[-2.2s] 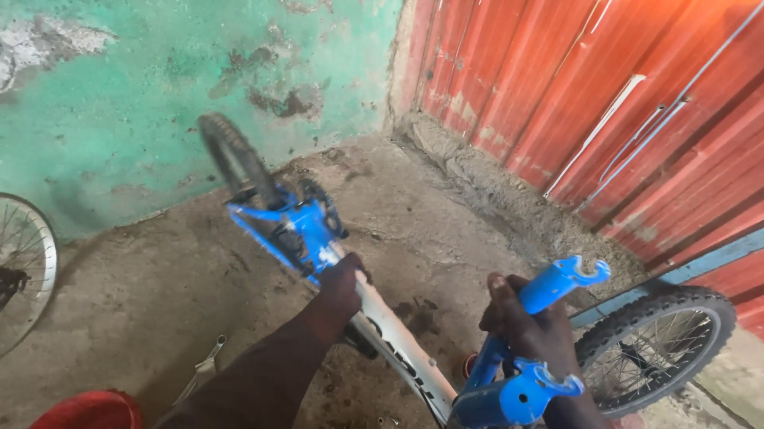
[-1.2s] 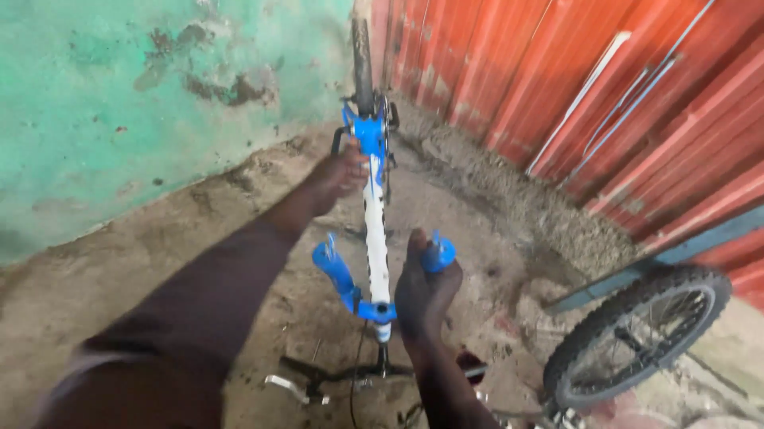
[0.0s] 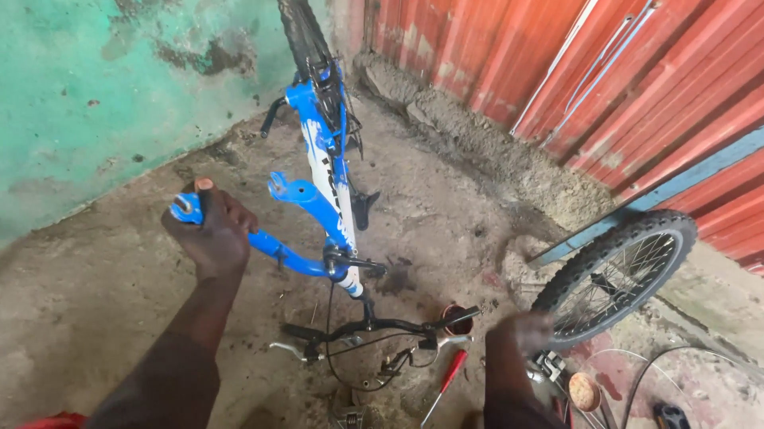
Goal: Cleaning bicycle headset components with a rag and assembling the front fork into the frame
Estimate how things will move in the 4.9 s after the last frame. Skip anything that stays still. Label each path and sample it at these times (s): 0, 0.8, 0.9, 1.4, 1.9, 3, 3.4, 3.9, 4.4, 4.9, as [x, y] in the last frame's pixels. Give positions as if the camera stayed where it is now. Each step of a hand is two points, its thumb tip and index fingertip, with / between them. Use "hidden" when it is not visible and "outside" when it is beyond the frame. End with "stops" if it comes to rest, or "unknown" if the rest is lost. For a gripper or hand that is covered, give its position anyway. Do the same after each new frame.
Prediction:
blue and white bicycle frame with fork and handlebar: [328, 191] [333, 188] [334, 186] [332, 195] [340, 205] [340, 212] [345, 223] [351, 224] [349, 234] [346, 233]
left hand: [204, 183]/[214, 203] [247, 183]/[257, 201] [250, 181]/[263, 195] [255, 178]/[278, 215] [270, 232]/[285, 272] [321, 278]/[319, 309] [326, 281]/[324, 314] [331, 285]/[332, 314] [317, 282]/[326, 305] [324, 281]/[322, 303]
right hand: [515, 336]/[536, 315] [488, 360]/[488, 359] [513, 347]/[508, 348] [344, 214]/[353, 216] [367, 283]/[361, 277] [401, 336]/[384, 312] [398, 343]/[386, 314] [404, 332]/[389, 301] [391, 338]/[383, 313] [385, 343]/[387, 304]

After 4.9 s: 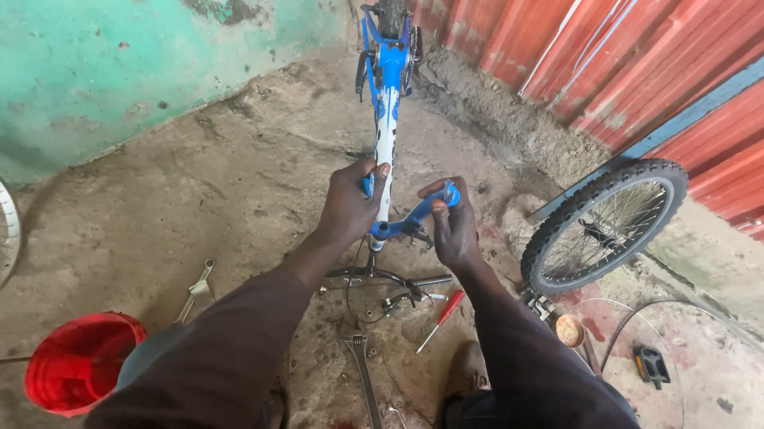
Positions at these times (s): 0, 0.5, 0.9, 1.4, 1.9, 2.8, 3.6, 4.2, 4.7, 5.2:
small black brake arm on a cable: [392, 303] [392, 303] [391, 300] [407, 285] [388, 296] [399, 279] [473, 270] [437, 282] [385, 316] [379, 334]
stained patterned rag: hidden [511, 337] [511, 337] [511, 337] [511, 337] [511, 337] [511, 337] [571, 321] [607, 398] [483, 377]
left hand: [386, 164]/[381, 186] [386, 184]/[380, 200] [390, 182]/[383, 202] [361, 235]/[335, 218] [403, 258]/[406, 292] [397, 273]/[407, 288] [453, 257]/[450, 269] [420, 269]/[431, 276] [391, 270]/[401, 272] [376, 283]/[392, 287]
right hand: [434, 208]/[429, 193] [418, 273]/[428, 271] [401, 291]/[406, 290] [426, 268]/[419, 271] [412, 267]/[406, 263] [399, 323]/[411, 307] [497, 340]/[501, 347] [548, 355]/[543, 335] [638, 274]/[644, 276] [478, 261]/[465, 271]

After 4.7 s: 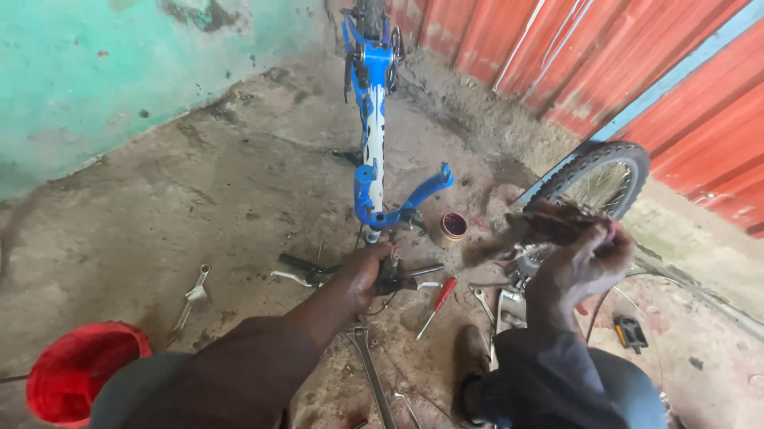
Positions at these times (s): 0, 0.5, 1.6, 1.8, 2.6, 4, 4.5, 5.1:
small black brake arm on a cable: [389, 276] [376, 289] [373, 281] [375, 285] [372, 281] [384, 279] [382, 289] [330, 269]
stained patterned rag: [555, 229] [470, 267] [435, 251] [414, 322] [397, 288] [413, 341] stops
left hand: [388, 247]/[396, 249] [375, 259]/[389, 264] [376, 256]/[386, 266] [376, 258]/[383, 269] [366, 265]/[374, 272] [371, 253]/[387, 266] [376, 249]/[390, 272] [334, 273]/[329, 277]
right hand: [597, 221]/[603, 223] [465, 230]/[455, 240] [381, 294]/[383, 290] [386, 291]/[390, 295] [377, 300]/[383, 302] [403, 278]/[403, 276] [393, 291]/[387, 285] [441, 297]/[446, 287]

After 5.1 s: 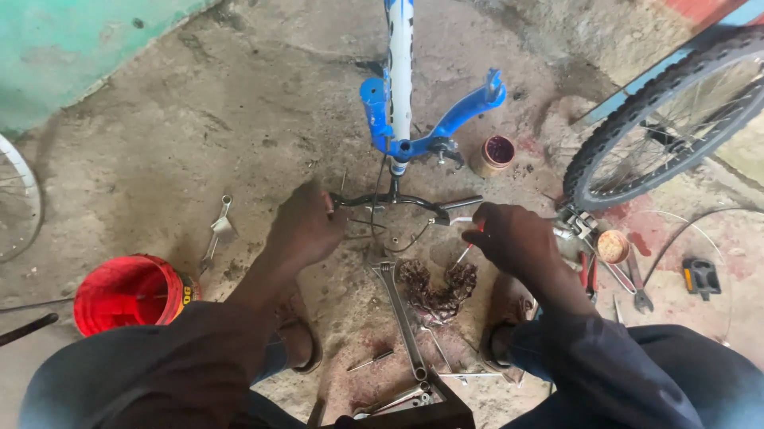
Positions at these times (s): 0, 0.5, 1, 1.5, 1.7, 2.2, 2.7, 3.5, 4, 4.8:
small black brake arm on a cable: [333, 205] [374, 237] [414, 268] [398, 258] [410, 280] [392, 221] [389, 195] [402, 192] [382, 179] [362, 180]
stained patterned rag: [436, 290] [436, 290] [404, 293] [408, 282] [427, 281] [458, 237] [425, 287] [580, 247] stops
left hand: [338, 210]/[333, 215] [385, 236]/[376, 230] [382, 248]/[361, 257] [392, 258]/[383, 251] [398, 271]/[392, 270] [401, 228]/[399, 218] [400, 204]/[394, 198] [408, 195]/[401, 195] [390, 189]/[382, 176] [358, 176]/[363, 183]
right hand: [469, 240]/[477, 227] [407, 309]/[411, 280] [404, 278]/[397, 267] [401, 270]/[400, 247] [430, 296]/[421, 264] [400, 251]/[426, 208] [432, 293]/[437, 285] [514, 238]/[519, 245] [395, 191]/[395, 186] [396, 175]/[389, 149]

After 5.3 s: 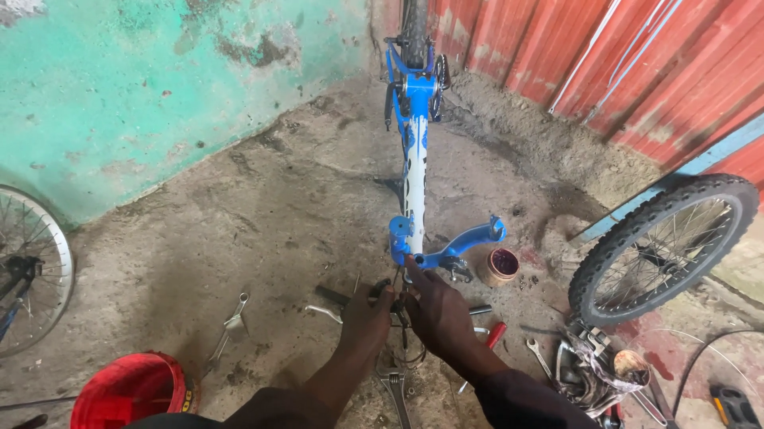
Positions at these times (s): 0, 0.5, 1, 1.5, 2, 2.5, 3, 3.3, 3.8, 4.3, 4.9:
blue and white bicycle frame with fork and handlebar: [415, 176] [415, 176] [426, 189] [422, 186] [420, 179] [412, 174] [415, 176] [415, 172] [415, 172] [420, 178] [425, 179]
small black brake arm on a cable: [384, 292] [377, 293] [365, 309] [365, 309] [365, 309] [365, 309] [365, 309] [365, 309] [365, 309] hidden hidden
stained patterned rag: [597, 375] [597, 375] [597, 375] [597, 375] [449, 309] [419, 267] [420, 264] [419, 258] [510, 345] [574, 392] [574, 392]
left hand: [388, 292]/[390, 296] [370, 273]/[369, 277] [381, 245]/[382, 219] [387, 246]/[401, 222] [427, 242]/[415, 232] [420, 245]/[407, 230] [418, 239]/[408, 224] [417, 238]/[407, 224] [415, 237]/[410, 231] [411, 240]/[403, 235] [411, 245]/[406, 236]
right hand: [407, 297]/[410, 256] [406, 297]/[405, 270] [457, 372]/[464, 369] [557, 370]/[568, 388] [487, 305]/[461, 289] [398, 260]/[406, 265] [416, 252]/[407, 254] [396, 260]/[401, 259] [556, 335]/[577, 347] [497, 291]/[516, 281] [483, 267]/[494, 256]

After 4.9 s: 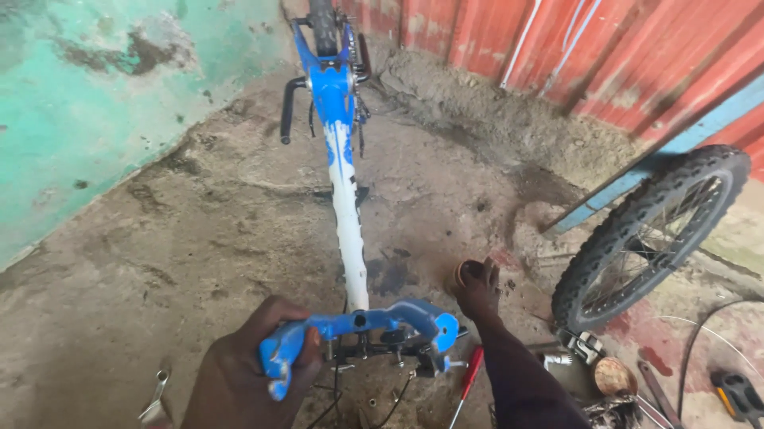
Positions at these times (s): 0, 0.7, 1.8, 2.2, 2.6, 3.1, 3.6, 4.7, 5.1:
blue and white bicycle frame with fork and handlebar: [346, 214] [291, 249] [260, 267] [264, 268] [256, 282] [263, 274] [268, 272] [262, 279] [274, 269]
left hand: [315, 349]/[307, 336] [318, 382]/[305, 306] [328, 380]/[321, 323] [329, 381]/[321, 325] [315, 397]/[312, 339] [324, 383]/[319, 332] [323, 381]/[320, 327] [320, 394]/[316, 342] [325, 383]/[319, 334]
right hand: [449, 288]/[460, 272] [345, 399]/[356, 360] [348, 391]/[345, 360] [342, 378]/[345, 356] [353, 368]/[339, 353] [346, 401]/[343, 358] [321, 418]/[330, 365] [360, 393]/[331, 367] [380, 389]/[334, 378]

